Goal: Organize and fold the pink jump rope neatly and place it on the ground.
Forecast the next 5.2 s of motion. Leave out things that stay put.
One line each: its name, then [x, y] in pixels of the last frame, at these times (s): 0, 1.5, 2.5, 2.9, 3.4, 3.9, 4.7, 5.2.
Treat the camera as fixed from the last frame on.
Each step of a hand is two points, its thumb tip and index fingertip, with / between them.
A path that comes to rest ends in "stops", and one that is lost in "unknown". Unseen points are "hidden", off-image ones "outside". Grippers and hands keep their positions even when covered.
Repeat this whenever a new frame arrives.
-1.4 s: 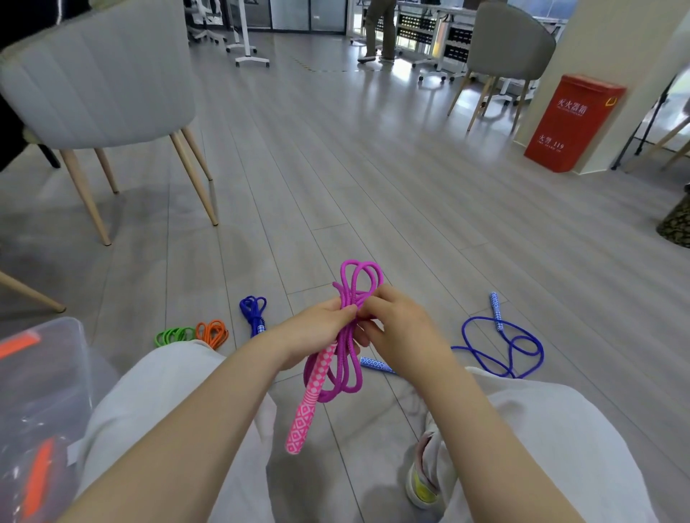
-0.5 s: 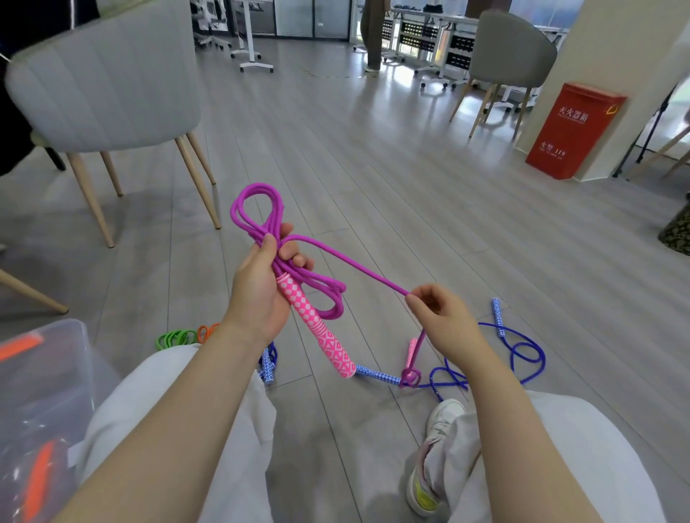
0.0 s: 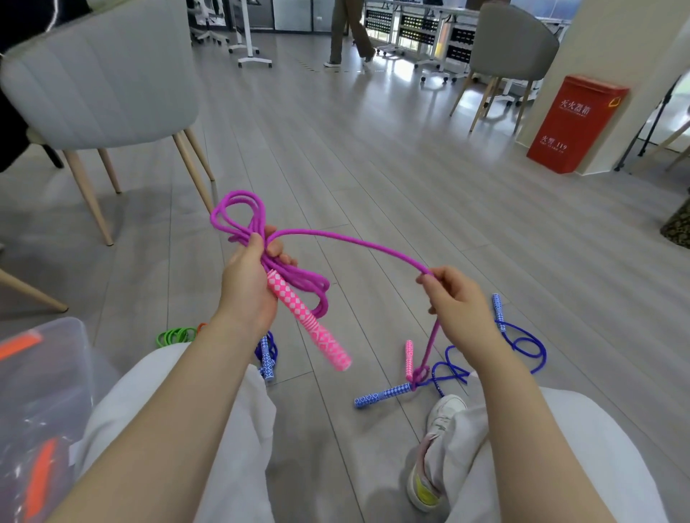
pink jump rope: [275, 262] [351, 288] [309, 281] [356, 317] [362, 312] [353, 291] [336, 286] [303, 273]
loose blue jump rope: [507, 350] [507, 350] [507, 350] [507, 350] [507, 350] [507, 350] [445, 345] [455, 346]
left hand: [258, 234]/[276, 231] [358, 279]/[372, 279] [314, 269]/[326, 274] [367, 316]/[373, 317] [372, 307]/[378, 308] [357, 285]/[366, 284] [338, 274]/[346, 274] [303, 262]/[313, 266]
right hand: [423, 275]/[414, 284] [368, 316]/[374, 301] [398, 310]/[399, 330] [395, 275]/[385, 294] [399, 260]/[386, 276] [416, 268]/[407, 272] [406, 273]/[416, 294] [466, 264]/[463, 273]

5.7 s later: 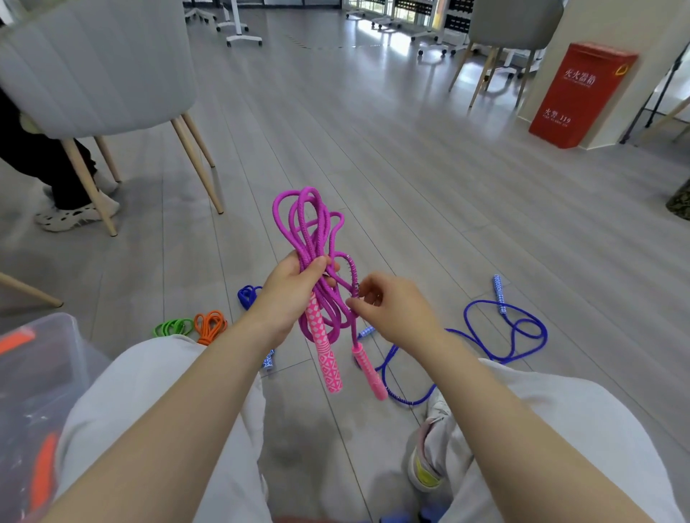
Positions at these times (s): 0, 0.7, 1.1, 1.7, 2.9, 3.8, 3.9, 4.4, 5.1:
pink jump rope: [318, 264] [345, 279] [342, 278] [316, 275] [356, 303] [296, 262] [291, 254] [291, 249] [258, 251]
left hand: [318, 253]/[329, 255] [341, 286]/[344, 289] [336, 284]/[334, 285] [321, 272]/[324, 275] [367, 308]/[370, 309] [303, 251]/[311, 257] [299, 243]/[308, 253] [297, 235]/[305, 240] [263, 229]/[267, 233]
right hand: [347, 297]/[357, 295] [383, 262]/[378, 269] [378, 283]/[370, 290] [418, 252]/[416, 266] [420, 233]/[403, 242] [421, 278]/[419, 288] [420, 289]/[419, 301] [373, 303]/[385, 320] [368, 325]/[375, 338]

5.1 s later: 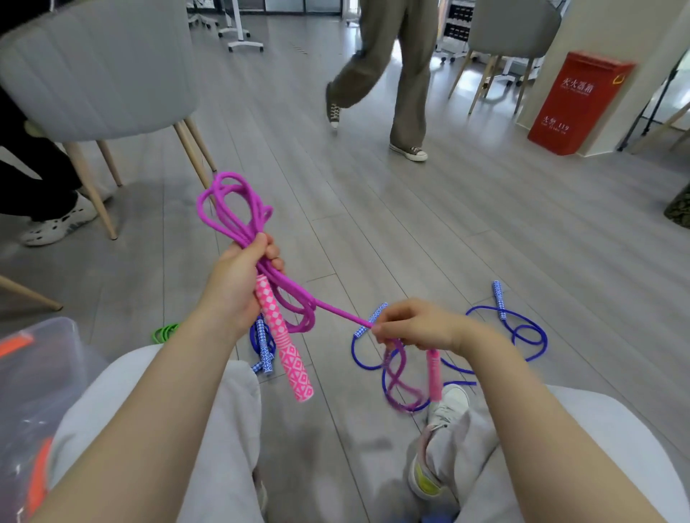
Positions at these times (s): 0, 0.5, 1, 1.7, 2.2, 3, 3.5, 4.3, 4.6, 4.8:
pink jump rope: [262, 257] [303, 274] [241, 251] [331, 295] [323, 282] [244, 250] [259, 254] [309, 261] [289, 248] [233, 248]
left hand: [267, 235]/[271, 239] [314, 258]/[331, 275] [248, 240]/[256, 248] [345, 283]/[351, 285] [333, 275]/[340, 284] [241, 233]/[248, 230] [262, 238]/[267, 238] [320, 247]/[326, 246] [295, 235]/[300, 236] [230, 225]/[232, 225]
right hand: [371, 331]/[378, 344] [353, 291]/[348, 301] [397, 326]/[405, 332] [349, 295]/[359, 283] [375, 310]/[375, 305] [419, 247]/[408, 263] [426, 239]/[419, 250] [360, 322]/[339, 307] [367, 311]/[373, 329] [395, 311]/[396, 323]

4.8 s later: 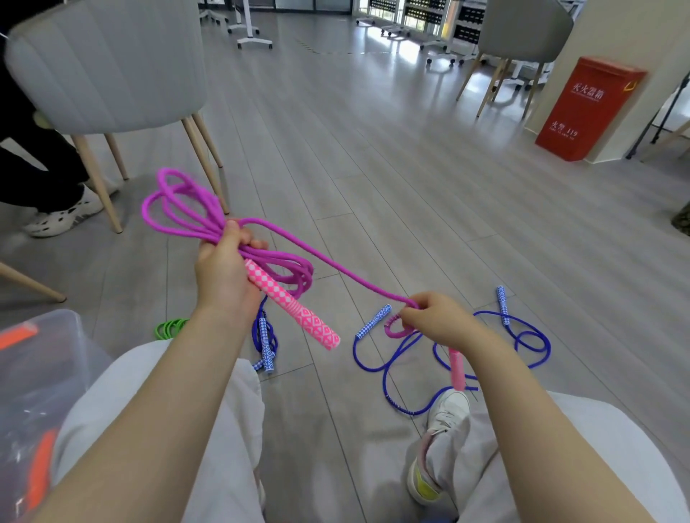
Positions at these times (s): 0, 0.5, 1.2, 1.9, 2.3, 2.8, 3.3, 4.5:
pink jump rope: [239, 246] [301, 271] [341, 293] [308, 271] [311, 268] [278, 253] [342, 321] [333, 276]
left hand: [237, 223]/[239, 223] [311, 259]/[318, 265] [357, 278]/[361, 295] [317, 254]/[324, 257] [322, 254]/[330, 258] [282, 237]/[288, 245] [363, 323]/[360, 334] [329, 287]/[316, 273]
right hand: [400, 314]/[401, 327] [430, 242]/[419, 265] [364, 297]/[364, 307] [403, 284]/[393, 264] [389, 298]/[390, 300] [420, 293]/[422, 307] [414, 276]/[419, 285] [412, 249]/[400, 261]

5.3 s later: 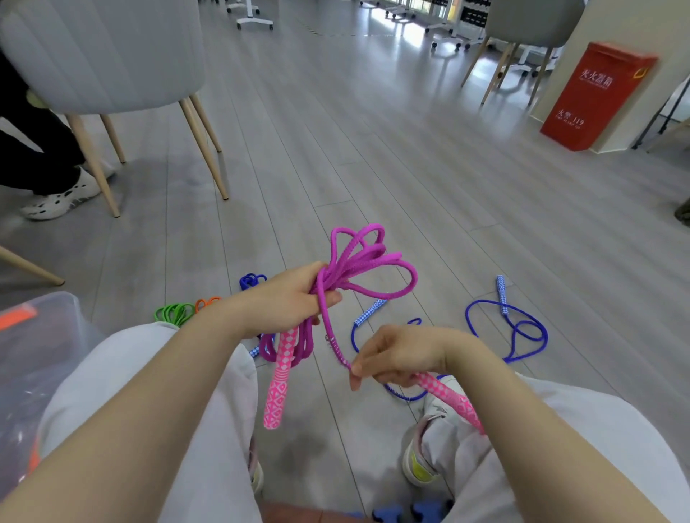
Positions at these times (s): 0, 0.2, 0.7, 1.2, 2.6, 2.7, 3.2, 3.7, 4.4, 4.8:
pink jump rope: [326, 283] [338, 329] [355, 352] [355, 323] [323, 271] [318, 262] [333, 267] [335, 256] [336, 243] [344, 258]
left hand: [342, 293]/[348, 288] [344, 342]/[353, 334] [328, 344]/[364, 304] [364, 325]/[360, 306] [325, 273]/[320, 268] [320, 268]/[315, 258] [334, 275]/[340, 265] [334, 259]/[349, 253] [325, 255]/[344, 239] [349, 267]/[350, 251]
right hand: [353, 370]/[355, 388] [368, 339]/[364, 335] [360, 290]/[362, 284] [377, 275]/[378, 268] [340, 306]/[323, 291] [342, 305]/[333, 286] [337, 301]/[336, 301] [343, 280]/[338, 280] [346, 275]/[337, 284] [351, 274]/[348, 283]

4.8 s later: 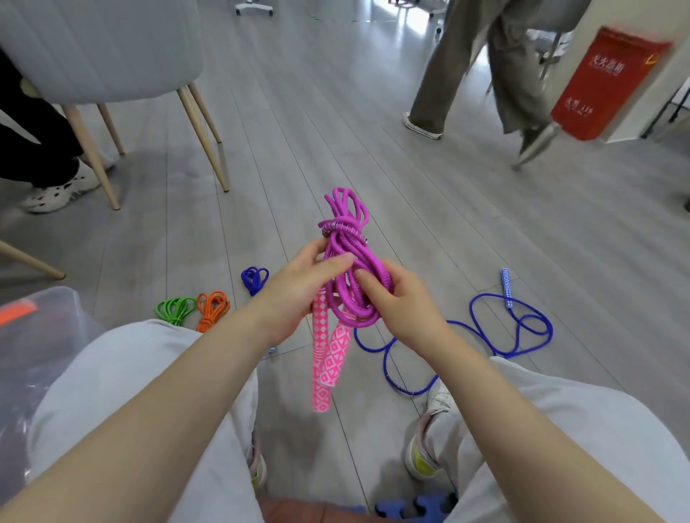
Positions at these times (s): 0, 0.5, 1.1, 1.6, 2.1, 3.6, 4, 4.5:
pink jump rope: [347, 253] [349, 247] [371, 268] [377, 266] [384, 264] [292, 258] [281, 251] [275, 245]
left hand: [353, 262]/[354, 246] [341, 267]/[344, 230] [371, 318]/[365, 252] [368, 314]/[371, 318] [381, 305]/[386, 308] [282, 214]/[291, 220] [252, 195]/[266, 217] [229, 192]/[243, 216]
right hand: [355, 270]/[351, 279] [362, 266]/[354, 263] [387, 284]/[382, 242] [387, 276]/[398, 228] [397, 261]/[410, 223] [351, 290]/[364, 300] [347, 294]/[380, 332] [359, 294]/[385, 337]

